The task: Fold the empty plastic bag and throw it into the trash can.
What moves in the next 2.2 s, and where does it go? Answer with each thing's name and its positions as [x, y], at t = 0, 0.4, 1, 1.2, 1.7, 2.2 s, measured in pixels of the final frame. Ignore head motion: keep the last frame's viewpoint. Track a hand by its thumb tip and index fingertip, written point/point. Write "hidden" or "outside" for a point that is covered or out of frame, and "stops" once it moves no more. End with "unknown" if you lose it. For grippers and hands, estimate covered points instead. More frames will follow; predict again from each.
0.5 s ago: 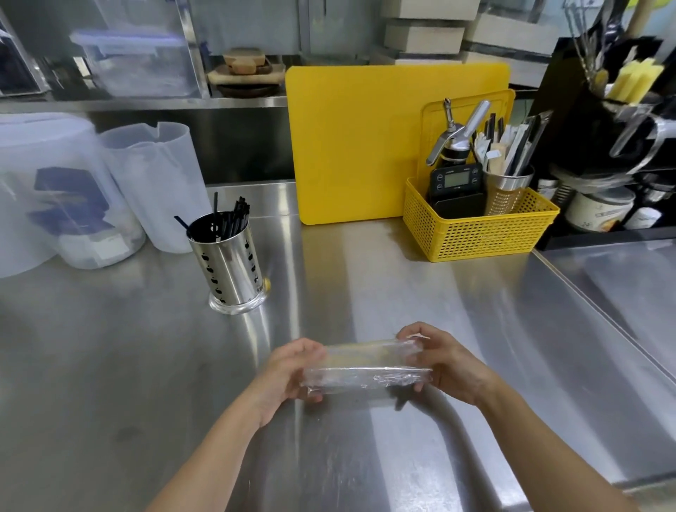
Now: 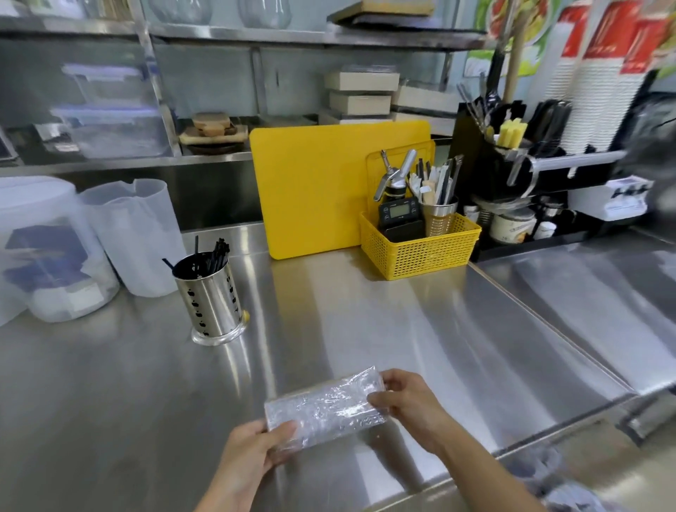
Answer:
folded clear plastic bag: [325, 410] [405, 413] [662, 437] outside outside outside
left hand: [297, 434]/[301, 427] [371, 432]/[367, 439] [631, 444]/[633, 452] [652, 478]/[650, 465] outside outside
right hand: [368, 404]/[367, 388] [452, 411]/[457, 392] outside outside outside outside

